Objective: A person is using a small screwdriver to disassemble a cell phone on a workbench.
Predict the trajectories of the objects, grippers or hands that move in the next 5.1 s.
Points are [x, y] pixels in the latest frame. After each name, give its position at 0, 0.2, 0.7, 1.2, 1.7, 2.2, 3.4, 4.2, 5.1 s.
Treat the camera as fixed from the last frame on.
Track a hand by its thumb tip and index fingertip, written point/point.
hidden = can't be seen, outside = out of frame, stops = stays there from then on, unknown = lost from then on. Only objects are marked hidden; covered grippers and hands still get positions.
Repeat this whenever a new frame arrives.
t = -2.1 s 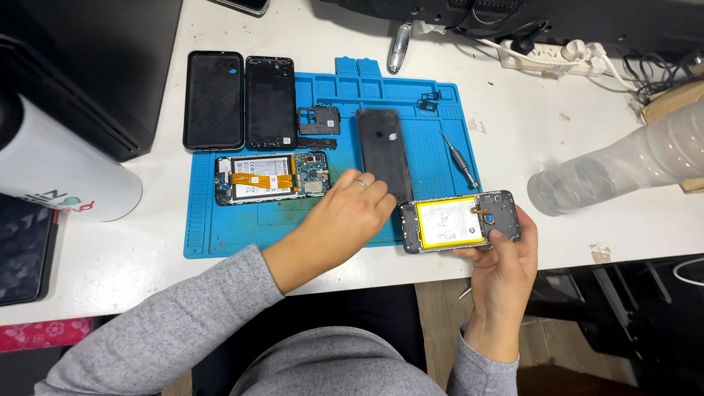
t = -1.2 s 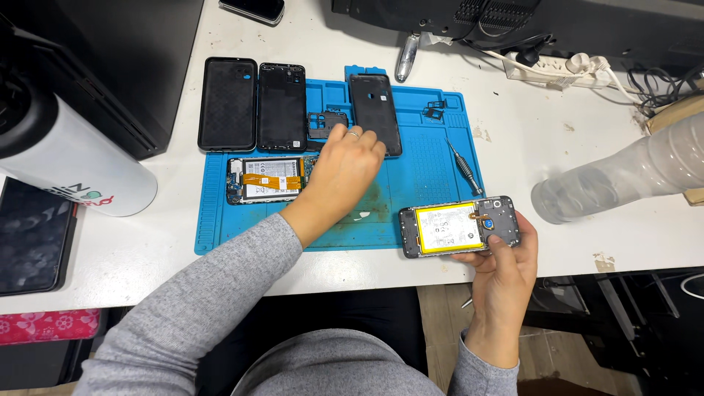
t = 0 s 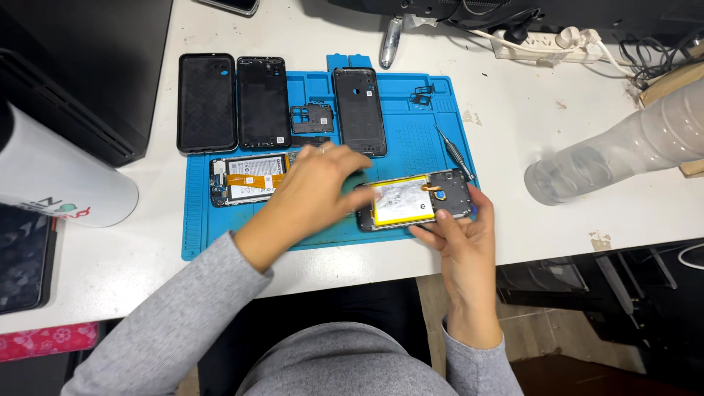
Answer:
opened phone with yellow-edged battery: [414, 200] [409, 203] [394, 209] stops
small precision screwdriver: [454, 153] [454, 153] [454, 153] [454, 153] [454, 153] [454, 153] [457, 149] [484, 112] [373, 158]
left hand: [369, 186]/[370, 169] [369, 245]/[388, 176] [356, 236]/[374, 177] [323, 265]/[322, 252] [299, 273]/[308, 253] [280, 266]/[314, 252] [336, 219]/[343, 211] [336, 210]/[342, 210] [345, 220]/[342, 224]
right hand: [442, 213]/[467, 186] [436, 214]/[461, 189] [421, 223]/[447, 207] [492, 216]/[487, 210] [437, 237]/[451, 237] [438, 238]/[451, 237] [458, 161]/[475, 157] [485, 120]/[485, 96] [370, 160]/[368, 156]

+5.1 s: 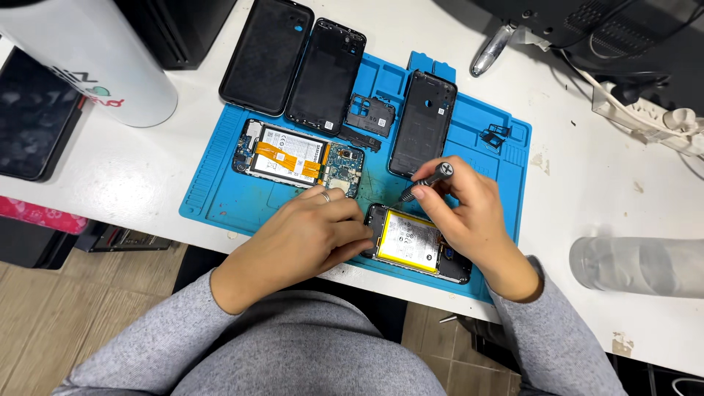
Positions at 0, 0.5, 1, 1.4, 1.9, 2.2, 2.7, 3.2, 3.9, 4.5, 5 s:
small precision screwdriver: [425, 184] [421, 190] [424, 193] [425, 189] [422, 192] [415, 189] [431, 189] [420, 184] [481, 162] [524, 146] [600, 122]
left hand: [368, 238]/[362, 240] [367, 239]/[361, 241] [367, 240]/[362, 240] [366, 241]/[362, 242] [367, 239]/[362, 240] [367, 241]/[362, 242] [366, 241]/[364, 242] [367, 242]/[364, 243] [384, 202]/[379, 206] [382, 207]/[388, 205] [446, 167]/[444, 177]
right hand: [419, 183]/[418, 177] [415, 195]/[415, 183] [410, 192]/[401, 187] [417, 192]/[417, 182] [405, 200]/[410, 194] [418, 190]/[415, 176] [410, 200]/[413, 169] [421, 188]/[414, 178] [464, 163]/[466, 155] [513, 141]/[516, 136] [593, 114]/[597, 110]

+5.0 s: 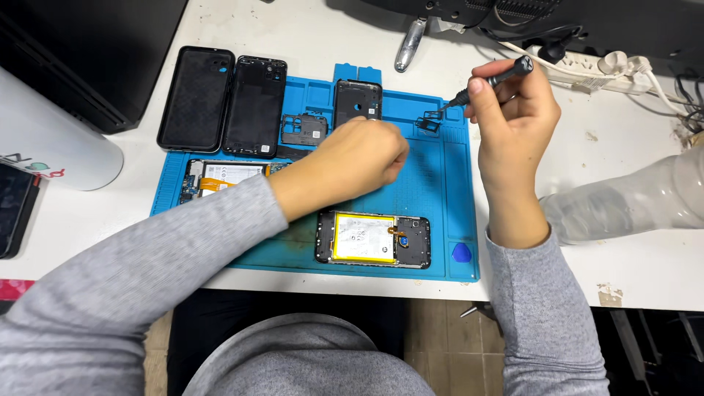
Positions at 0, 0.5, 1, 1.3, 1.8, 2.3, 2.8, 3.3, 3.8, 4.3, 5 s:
small precision screwdriver: [486, 84] [504, 77] [417, 121] [362, 177] [349, 185] [340, 191] [326, 190] [333, 191] [338, 190] [331, 195] [336, 187]
left hand: [384, 160]/[385, 169] [373, 147]/[383, 159] [344, 179]/[332, 185] [313, 196]/[305, 201] [300, 189]/[289, 209] [301, 190]/[290, 207] [304, 192]/[294, 206] [332, 266]/[307, 218] [325, 265]/[308, 215] [324, 272]/[314, 219] [324, 274]/[311, 217]
right hand: [475, 78]/[480, 74] [493, 67]/[500, 69] [415, 118]/[420, 107] [350, 187]/[355, 173] [341, 194]/[343, 181] [329, 201]/[332, 186] [331, 192]/[327, 184] [322, 199]/[324, 189] [334, 200]/[341, 181] [322, 205]/[326, 191] [336, 194]/[335, 172]

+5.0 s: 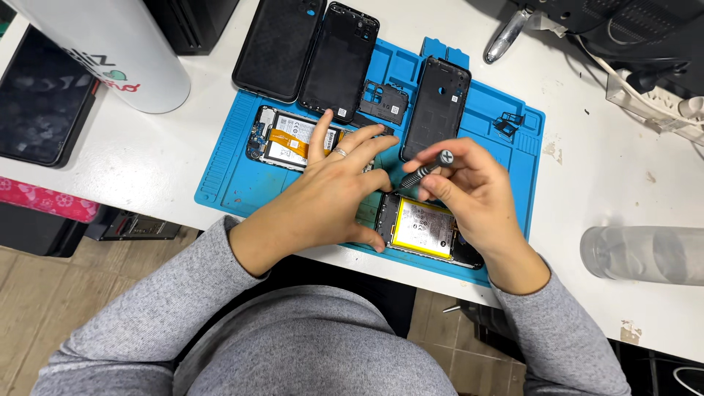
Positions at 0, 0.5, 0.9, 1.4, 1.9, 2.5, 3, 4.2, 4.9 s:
small precision screwdriver: [421, 174] [419, 180] [414, 176] [418, 168] [421, 173] [428, 172] [476, 147] [597, 128] [620, 116]
left hand: [378, 256]/[380, 197] [377, 254]/[380, 196] [378, 254]/[380, 196] [377, 253]/[381, 196] [378, 255]/[382, 196] [379, 252]/[381, 194] [392, 222]/[389, 197] [413, 176]/[411, 177] [462, 146]/[460, 149]
right hand: [420, 181]/[423, 158] [418, 185]/[405, 166] [416, 180]/[408, 155] [417, 177]/[430, 159] [417, 176]/[419, 164] [406, 177]/[409, 173] [465, 156]/[480, 134] [582, 135]/[615, 117] [611, 121]/[645, 106]

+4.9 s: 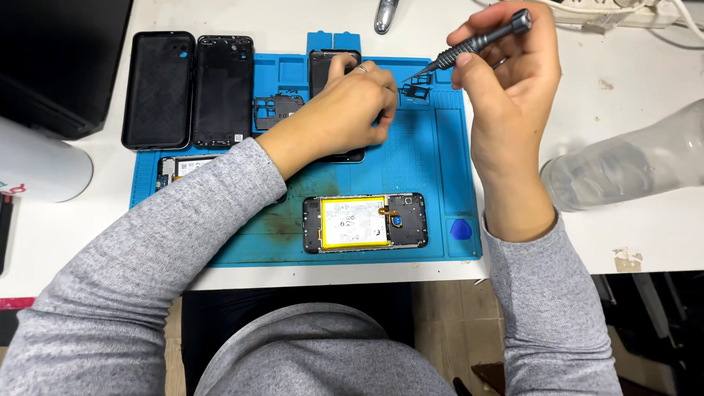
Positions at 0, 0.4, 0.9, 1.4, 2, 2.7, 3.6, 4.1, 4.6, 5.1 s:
small precision screwdriver: [468, 47] [464, 48] [359, 135] [327, 180] [324, 182] [314, 199] [312, 193] stops
left hand: [381, 124]/[379, 128] [382, 119]/[379, 124] [303, 191]/[296, 186] [309, 252]/[287, 208] [309, 251]/[284, 213] [309, 254]/[293, 202] stops
right hand: [463, 55]/[484, 28] [459, 56]/[479, 30] [355, 138]/[359, 113] [320, 191]/[325, 175] [318, 194]/[324, 175] [310, 210]/[303, 207] [307, 205]/[304, 188] [312, 198]/[306, 179] [307, 197]/[307, 181] [298, 213]/[299, 198]

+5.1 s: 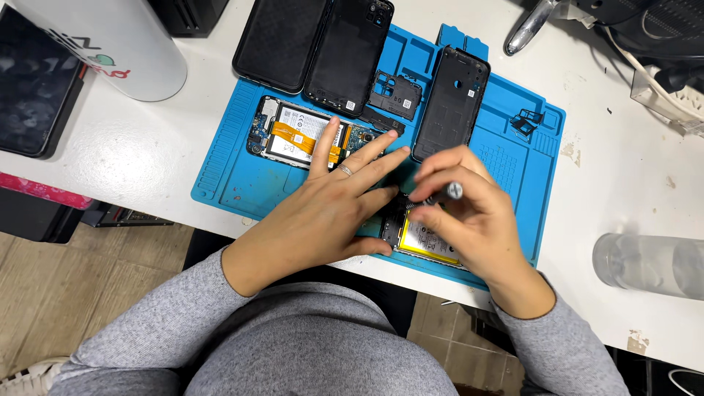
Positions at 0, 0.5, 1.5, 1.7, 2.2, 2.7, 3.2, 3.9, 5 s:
small precision screwdriver: [432, 198] [427, 196] [423, 202] [425, 199] [472, 174] [516, 164] [506, 166] [431, 191] [435, 201]
left hand: [390, 254]/[395, 193] [390, 252]/[386, 202] [389, 253]/[400, 195] [390, 254]/[398, 196] [386, 253]/[396, 197] [403, 198]/[380, 217] [404, 203]/[418, 191] [394, 249]/[384, 207] [392, 250]/[388, 207]
right hand: [409, 213]/[417, 200] [408, 209]/[414, 194] [420, 205]/[406, 197] [421, 203]/[404, 197] [451, 186]/[446, 171] [495, 169]/[497, 153] [487, 172]/[488, 158] [417, 201]/[423, 185] [434, 206]/[423, 193]

